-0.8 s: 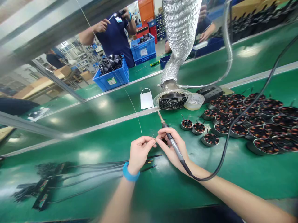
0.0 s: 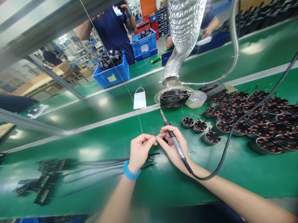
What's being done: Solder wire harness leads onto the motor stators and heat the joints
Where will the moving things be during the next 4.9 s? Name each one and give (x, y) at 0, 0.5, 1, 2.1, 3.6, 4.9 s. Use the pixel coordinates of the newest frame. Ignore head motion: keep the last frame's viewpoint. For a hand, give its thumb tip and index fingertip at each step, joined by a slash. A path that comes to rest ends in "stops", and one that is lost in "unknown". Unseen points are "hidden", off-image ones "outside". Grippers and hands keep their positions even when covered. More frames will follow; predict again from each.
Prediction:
soldering iron: (175, 141) (175, 142) (173, 146) (188, 148) (203, 148) (200, 150)
thin silver solder wire: (137, 111) (137, 112) (137, 112) (135, 120) stops
left hand: (155, 138)/(156, 141) (154, 137)/(154, 140) (155, 137)/(155, 139) (161, 142)/(160, 145) (160, 140)/(159, 143) (160, 139)/(159, 142)
right hand: (157, 138)/(162, 130) (157, 138)/(162, 130) (158, 139)/(161, 135) (174, 139)/(169, 131) (185, 140)/(177, 142) (183, 136)/(174, 134)

